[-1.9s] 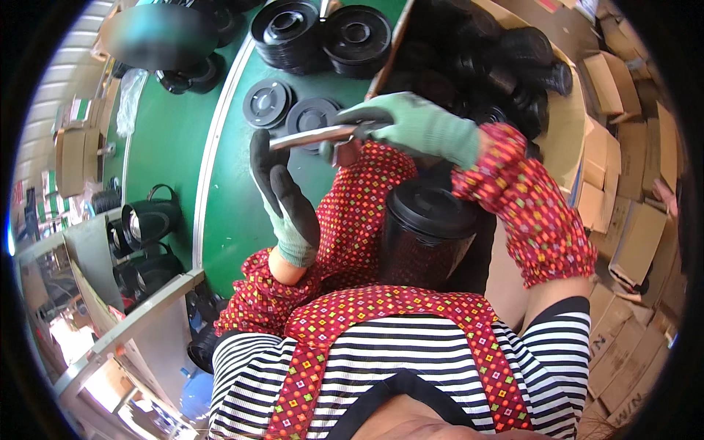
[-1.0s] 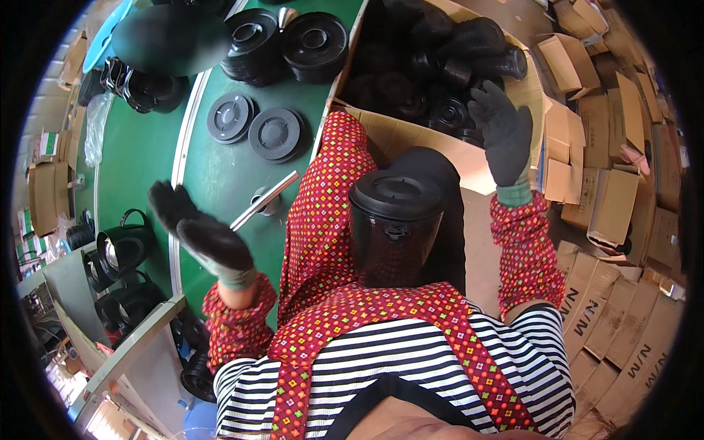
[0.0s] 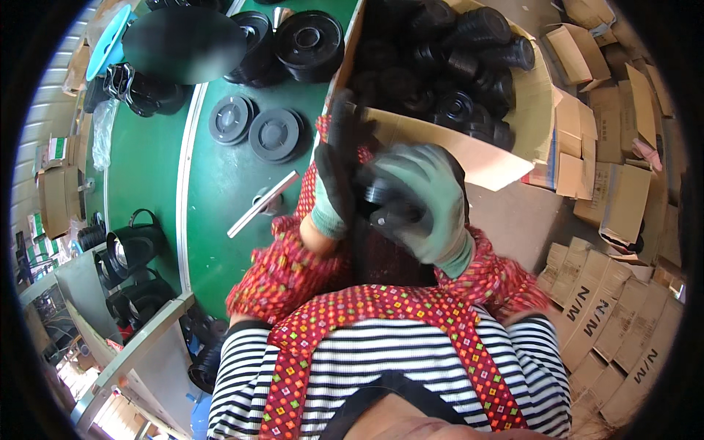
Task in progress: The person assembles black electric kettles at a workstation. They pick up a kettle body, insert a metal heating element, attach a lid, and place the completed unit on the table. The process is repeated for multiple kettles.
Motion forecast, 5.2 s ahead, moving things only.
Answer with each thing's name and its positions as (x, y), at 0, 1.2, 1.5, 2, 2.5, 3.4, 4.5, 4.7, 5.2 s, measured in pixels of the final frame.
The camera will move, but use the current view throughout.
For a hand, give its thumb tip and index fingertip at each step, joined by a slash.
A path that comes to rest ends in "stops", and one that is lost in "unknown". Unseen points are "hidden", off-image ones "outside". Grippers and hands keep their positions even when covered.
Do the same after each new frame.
glossy black kettle: (387, 236) (403, 231) (432, 203) (354, 184) (271, 227) (296, 170) (342, 236) (342, 224) (342, 235)
round black base cap: (387, 189) (277, 127) stops
round black base cap: (309, 40) (309, 40) (309, 40) (309, 40) (332, 37) (374, 232) (401, 248) (408, 228) (406, 260)
left hand: (287, 132)/(295, 96) (311, 245)/(297, 207) (330, 242)/(326, 205) (320, 210)/(317, 162) (246, 218)/(258, 187) (293, 219)/(320, 184) (330, 258)/(345, 213) (334, 250)/(337, 205) (319, 231)/(329, 193)
right hand: (466, 197)/(473, 137) (408, 236)/(388, 188) (482, 203)/(486, 175) (391, 280)/(417, 231) (337, 34)/(371, 11) (393, 199)/(352, 180) (394, 316)/(374, 220) (400, 305)/(384, 176) (385, 308)/(375, 219)

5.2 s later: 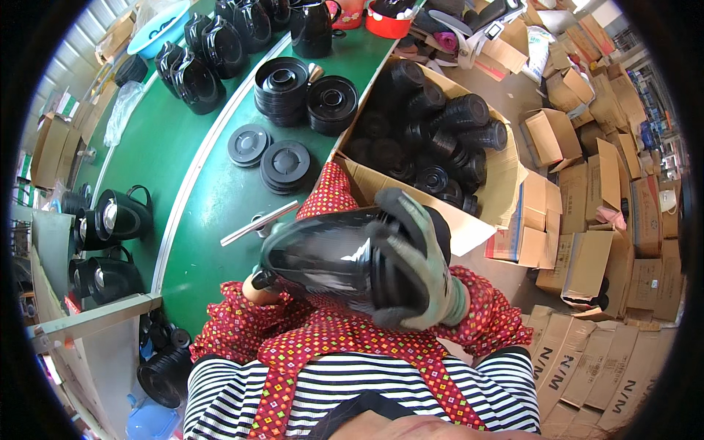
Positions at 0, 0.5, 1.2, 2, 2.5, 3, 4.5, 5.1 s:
glossy black kettle: (330, 260) (355, 250) (377, 248) (352, 236) (363, 235) (362, 228) (407, 227) (390, 258)
round black base cap: (391, 267) (442, 243) (443, 243) (444, 243) (447, 247) (446, 244) hidden (457, 244)
left hand: (312, 250)/(323, 224) (316, 233)/(311, 177) (353, 302)/(360, 257) (308, 266)/(306, 226) (314, 262)/(311, 218) (316, 252)/(315, 214) (340, 275)/(325, 201) (344, 266)/(343, 217)
right hand: (370, 307)/(379, 216) (450, 216)/(403, 194) (425, 226)/(397, 207) (461, 207)/(408, 192) (465, 201)/(409, 191) (460, 212)/(420, 192) (431, 227)/(411, 200) (451, 229)/(417, 213)

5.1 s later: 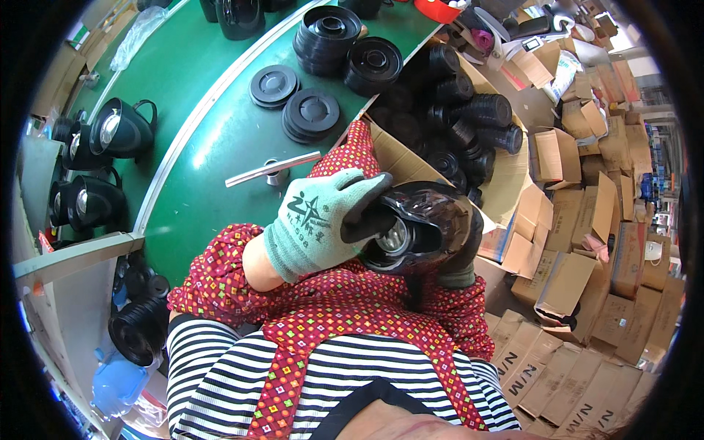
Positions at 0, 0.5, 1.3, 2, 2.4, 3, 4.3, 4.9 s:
metal T-handle wrench: (274, 169) (274, 169) (274, 169) (323, 142) (469, 133) (447, 155) (422, 167) (254, 189)
glossy black kettle: (420, 228) (385, 214) (416, 211) (412, 221) (454, 178) (454, 178) (454, 178) (401, 219)
round black base cap: (473, 229) (456, 234) (458, 199) (416, 191) (457, 164) (457, 164) (457, 164) (416, 180)
left hand: (375, 227)/(389, 175) (301, 172)/(326, 163) (374, 259)/(366, 205) (268, 182)/(277, 146) (427, 169)/(452, 145) (455, 248)/(467, 221) (395, 172)/(400, 156) (243, 211)/(235, 194)
right hand: (468, 213)/(438, 191) (425, 284)/(459, 186) (452, 186)/(450, 170) (416, 206)/(411, 187) (396, 153)/(391, 134) (407, 176)/(397, 178) (428, 193)/(430, 153) (413, 211)/(424, 183)

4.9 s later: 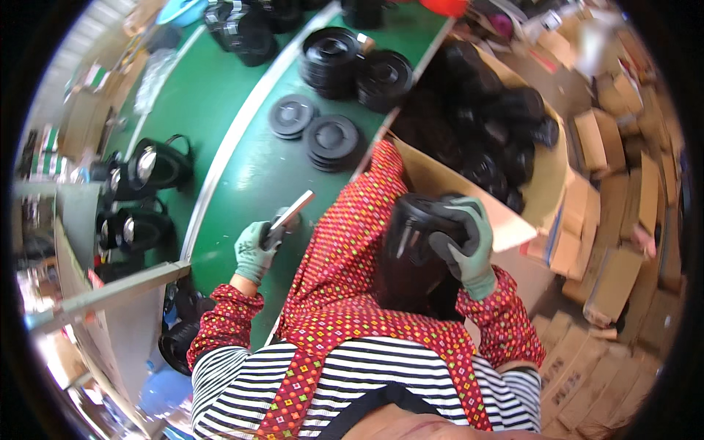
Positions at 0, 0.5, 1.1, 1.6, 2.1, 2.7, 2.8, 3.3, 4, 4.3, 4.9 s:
glossy black kettle: (416, 253) (293, 140) (219, 61) (228, 60) stops
glossy black kettle: (161, 165) (161, 165) (161, 165) (161, 161) (293, 167) (353, 227) (342, 231) (275, 213) (337, 239) (354, 234) (368, 244)
round black base cap: (332, 139) (332, 139) (332, 139) (332, 139) (332, 139) (332, 139) (332, 139) (332, 141) (404, 232) (439, 227) (458, 243)
left hand: (279, 237)/(270, 222) (265, 206)/(278, 190) (232, 73)/(215, 80) (177, 168)/(158, 167) (292, 222)/(280, 202) (311, 237)/(344, 199) (307, 231)/(339, 200) (251, 218)/(271, 193) (334, 225)/(356, 205) (336, 239)/(324, 200) (329, 249)/(317, 195)
right hand: (435, 239)/(446, 208) (387, 136)/(364, 131) (350, 204)/(347, 176) (341, 195)/(335, 170) (305, 170)/(317, 131) (428, 229)/(385, 204) (392, 223)/(358, 200) (324, 159)/(320, 116) (388, 280)/(399, 179) (443, 234)/(427, 170) (471, 224)/(418, 176)

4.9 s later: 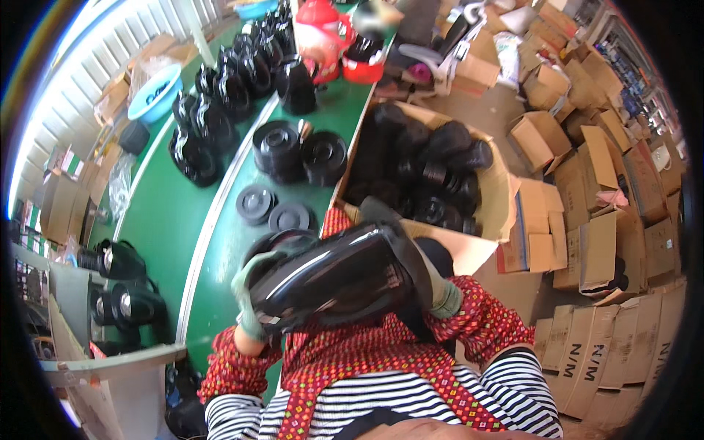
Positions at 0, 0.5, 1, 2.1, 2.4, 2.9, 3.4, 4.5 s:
metal T-handle wrench: (251, 293) (251, 293) (251, 293) (251, 293) (251, 293) (251, 293) (251, 293) (355, 225)
glossy black kettle: (330, 280) (340, 283) (367, 286) (344, 275) (323, 290) (347, 282) (368, 278) (392, 278)
round black base cap: (403, 262) (421, 273) (426, 277) (407, 262) hidden hidden hidden (377, 248)
left hand: (304, 298)/(286, 257) (309, 290)/(294, 254) (312, 275)/(304, 245) (298, 262)/(293, 247) (305, 283)/(303, 227) (338, 320)/(346, 281) (372, 321)/(348, 275) (331, 252)/(343, 209)
right hand: (402, 240)/(358, 222) (411, 267)/(377, 221) (416, 247)/(379, 236) (392, 262)/(394, 228) (346, 316)/(335, 263) (373, 308)/(351, 281) (419, 241)/(392, 236) (374, 219)/(358, 195)

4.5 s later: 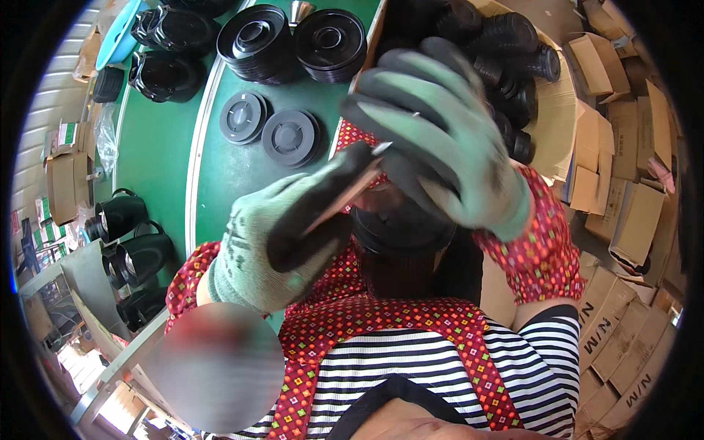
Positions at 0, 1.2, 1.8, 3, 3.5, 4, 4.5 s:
metal T-handle wrench: (368, 176) (417, 213) (392, 217) (273, 208) (271, 217) (268, 227) (268, 227)
glossy black kettle: (403, 258) (403, 258) (403, 258) (416, 281) (313, 197) (149, 144) (147, 82)
round black base cap: (403, 220) (403, 220) (403, 220) (419, 238) (375, 159) hidden hidden
left hand: (330, 220)/(348, 148) (358, 280)/(394, 265) (374, 208)/(377, 130) (263, 229)/(254, 230) (292, 281)/(269, 223) (154, 165)/(159, 160) (148, 79)/(149, 90)
right hand: (402, 166)/(376, 121) (402, 178)/(405, 172) (408, 206)/(400, 160) (403, 253)/(416, 204) (376, 99)/(357, 97) (315, 202)/(303, 174) (324, 195)/(308, 177)

